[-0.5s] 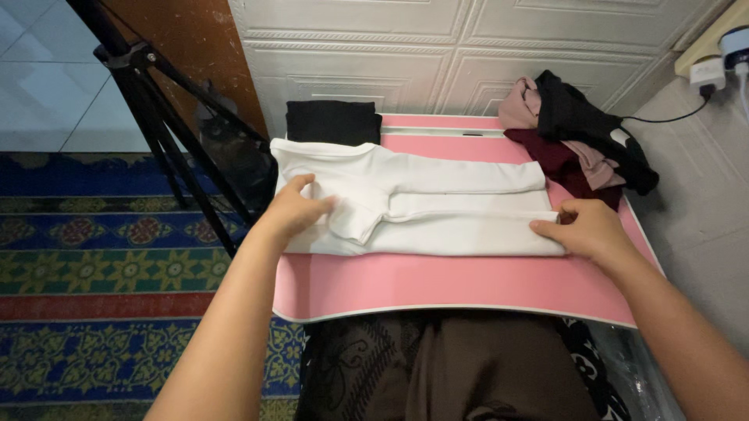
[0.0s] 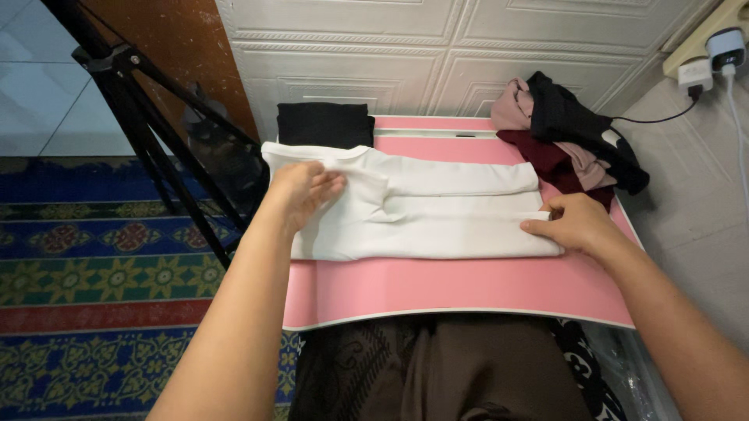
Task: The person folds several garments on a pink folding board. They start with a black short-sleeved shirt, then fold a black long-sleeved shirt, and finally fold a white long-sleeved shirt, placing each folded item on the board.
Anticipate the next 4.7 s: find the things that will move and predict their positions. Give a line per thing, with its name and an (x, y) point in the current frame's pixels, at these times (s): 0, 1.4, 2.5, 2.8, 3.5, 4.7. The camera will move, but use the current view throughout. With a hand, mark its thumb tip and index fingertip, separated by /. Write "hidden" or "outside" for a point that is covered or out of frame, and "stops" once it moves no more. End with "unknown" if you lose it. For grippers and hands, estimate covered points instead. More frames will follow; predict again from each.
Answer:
white shirt: (407, 206) (429, 230) (429, 230) (420, 228) (427, 235) (436, 233)
left hand: (323, 167)/(331, 168) (329, 228)/(300, 195) (361, 209)/(346, 177) (303, 200)/(276, 174) (311, 194)/(290, 181) (576, 188)/(525, 181)
right hand: (525, 229)/(543, 223) (520, 214)/(543, 184) (397, 216)/(393, 187) (426, 199)/(424, 188) (333, 288)/(327, 248) (574, 211)/(561, 197)

